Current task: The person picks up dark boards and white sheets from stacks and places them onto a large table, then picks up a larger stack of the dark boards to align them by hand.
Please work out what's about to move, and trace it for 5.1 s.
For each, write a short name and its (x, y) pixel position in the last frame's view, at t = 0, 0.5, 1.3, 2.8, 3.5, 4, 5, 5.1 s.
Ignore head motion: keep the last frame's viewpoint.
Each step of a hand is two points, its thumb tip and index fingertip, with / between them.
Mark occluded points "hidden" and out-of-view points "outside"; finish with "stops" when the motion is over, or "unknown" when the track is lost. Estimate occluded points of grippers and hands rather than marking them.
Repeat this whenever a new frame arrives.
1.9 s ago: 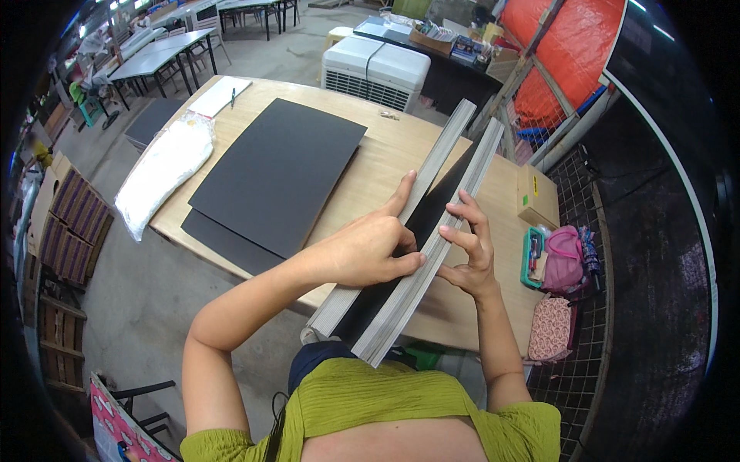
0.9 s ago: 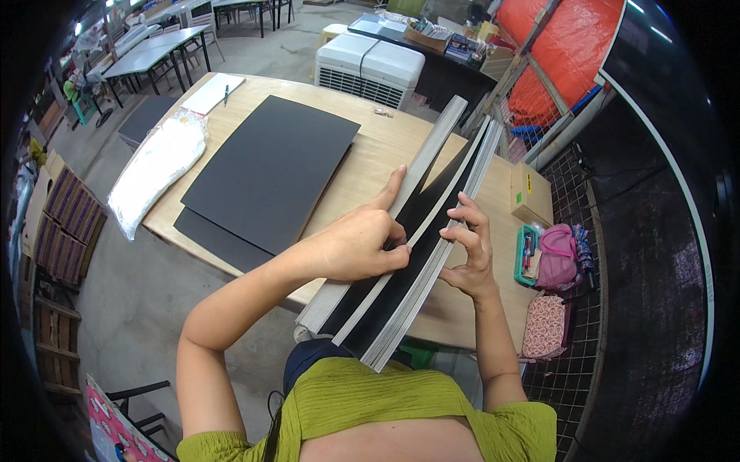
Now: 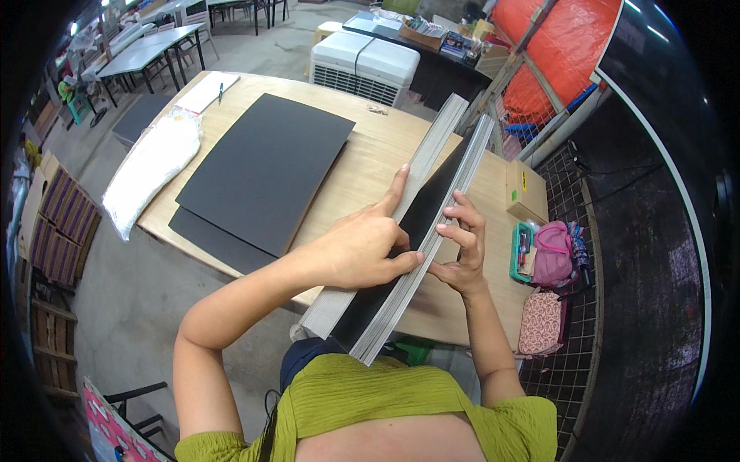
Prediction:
left hand: (416, 259)/(400, 252) (410, 257)/(396, 247) (400, 251)/(400, 253) (421, 261)/(407, 249) stops

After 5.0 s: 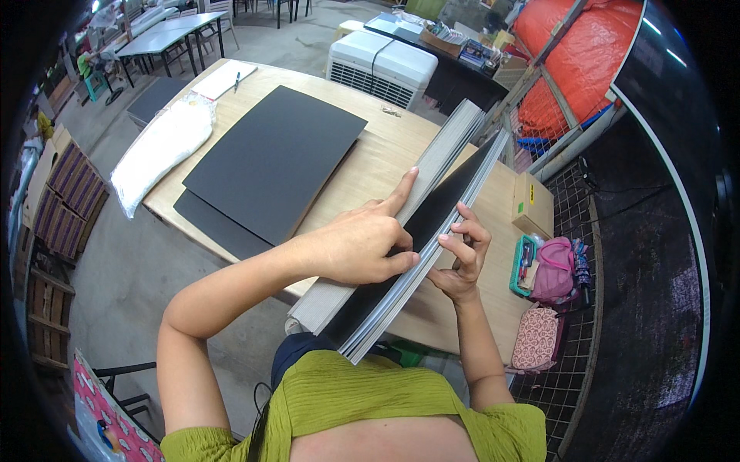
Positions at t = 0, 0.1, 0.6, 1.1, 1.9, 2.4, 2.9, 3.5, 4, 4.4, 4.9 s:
thick stack of black boards: (399, 210) (399, 210) (390, 209) (380, 210) (383, 231) (394, 228) (358, 202) (274, 146) (265, 164) stops
thin stack of black boards: (432, 252) (433, 252) (426, 249) (426, 264) (447, 275) (443, 283) stops
left hand: (412, 259)/(401, 252) (412, 259)/(400, 251) (410, 260)/(399, 252) (381, 234)/(402, 175) (382, 235)/(378, 171) (422, 227)/(427, 164) (347, 180)/(356, 120) (192, 150)/(208, 126) (199, 165)/(214, 151) (192, 152)/(205, 131) (372, 318)/(363, 320)
right hand: (413, 260)/(440, 241) (413, 260)/(440, 241) (410, 259)/(440, 240) (438, 294)/(457, 241) (410, 285)/(425, 256) (370, 289)/(345, 288) (385, 269)/(356, 265) (327, 210)/(348, 226) (295, 216)/(306, 234) (371, 273)/(390, 282) (465, 352)/(478, 363)

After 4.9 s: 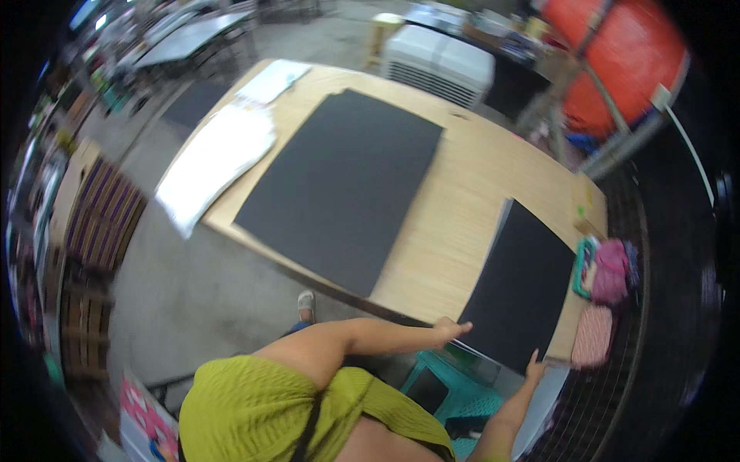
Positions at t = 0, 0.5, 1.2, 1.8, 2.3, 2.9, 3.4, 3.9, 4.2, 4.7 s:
thin stack of black boards: (520, 289) (513, 298) (206, 124) (125, 157) (144, 134) (211, 100) (222, 112) (225, 114) hidden hidden
left hand: (471, 328)/(458, 329) (461, 304)/(457, 299) (116, 178)/(126, 168) (102, 170)/(107, 166) (126, 127)/(130, 128) (168, 100)/(171, 102) (181, 113)/(181, 114) stops
right hand: (539, 354)/(547, 363) (510, 345)/(514, 351) (225, 143)/(245, 140) (168, 118)/(180, 124) (144, 128)/(152, 129) (204, 91)/(215, 88) (218, 119)/(228, 113) (218, 125)/(227, 127) stops

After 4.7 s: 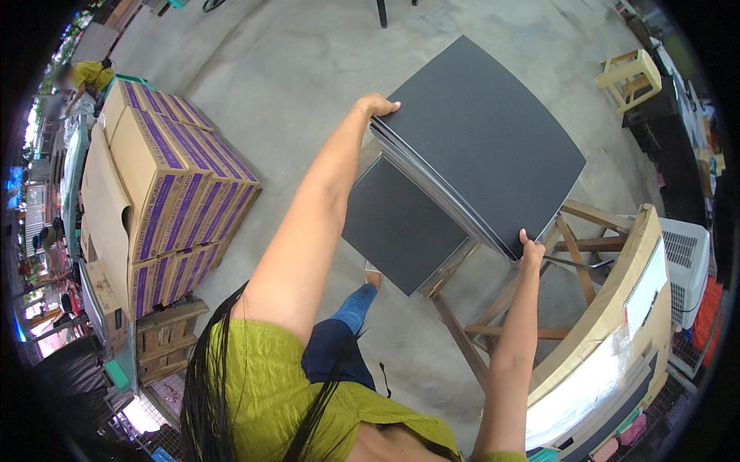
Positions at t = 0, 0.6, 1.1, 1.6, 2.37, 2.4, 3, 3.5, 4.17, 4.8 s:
large stack of black boards: (480, 144) (462, 175) (464, 280) outside hidden hidden (597, 456) (610, 428) (613, 455) (607, 459)
left hand: (406, 106)/(386, 114) (364, 156)/(359, 170) (351, 215)/(352, 214) outside/(520, 440) unknown
right hand: (522, 230)/(526, 236) (521, 252)/(513, 265) (543, 370)/(523, 366) outside outside outside outside/(624, 454) (638, 428)/(642, 411) (637, 438)/(640, 436) outside

